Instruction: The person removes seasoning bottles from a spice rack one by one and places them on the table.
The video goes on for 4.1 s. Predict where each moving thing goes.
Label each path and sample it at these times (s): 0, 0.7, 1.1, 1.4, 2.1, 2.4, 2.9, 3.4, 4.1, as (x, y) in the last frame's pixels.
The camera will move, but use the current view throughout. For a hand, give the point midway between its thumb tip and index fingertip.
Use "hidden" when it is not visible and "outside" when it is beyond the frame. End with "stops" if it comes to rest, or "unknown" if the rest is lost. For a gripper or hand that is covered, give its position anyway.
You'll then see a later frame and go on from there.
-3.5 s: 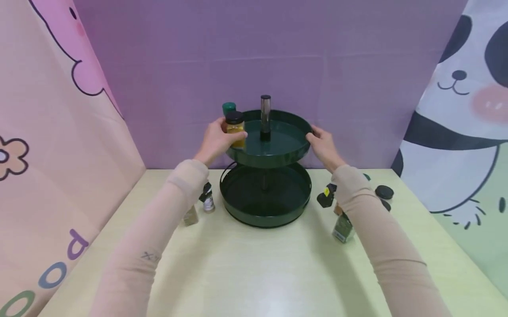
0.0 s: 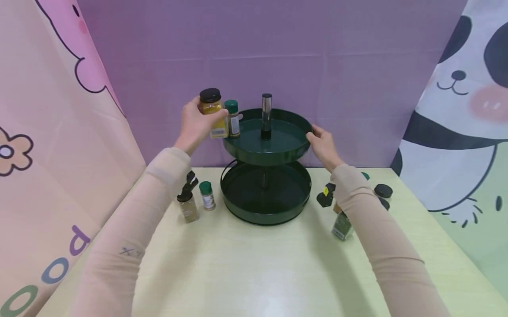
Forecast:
yellow spice jar with black lid: hidden (197, 120) (186, 125) (176, 128) (161, 141) (158, 148) (154, 161) (155, 176) (159, 191)

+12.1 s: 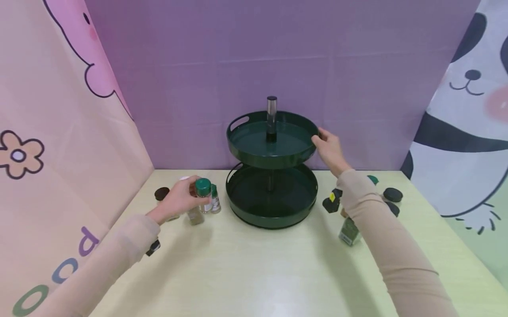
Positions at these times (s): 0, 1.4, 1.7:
taller green-capped seasoning bottle: (205, 195) (195, 230) (195, 231)
left hand: (211, 191) (199, 226) (200, 226)

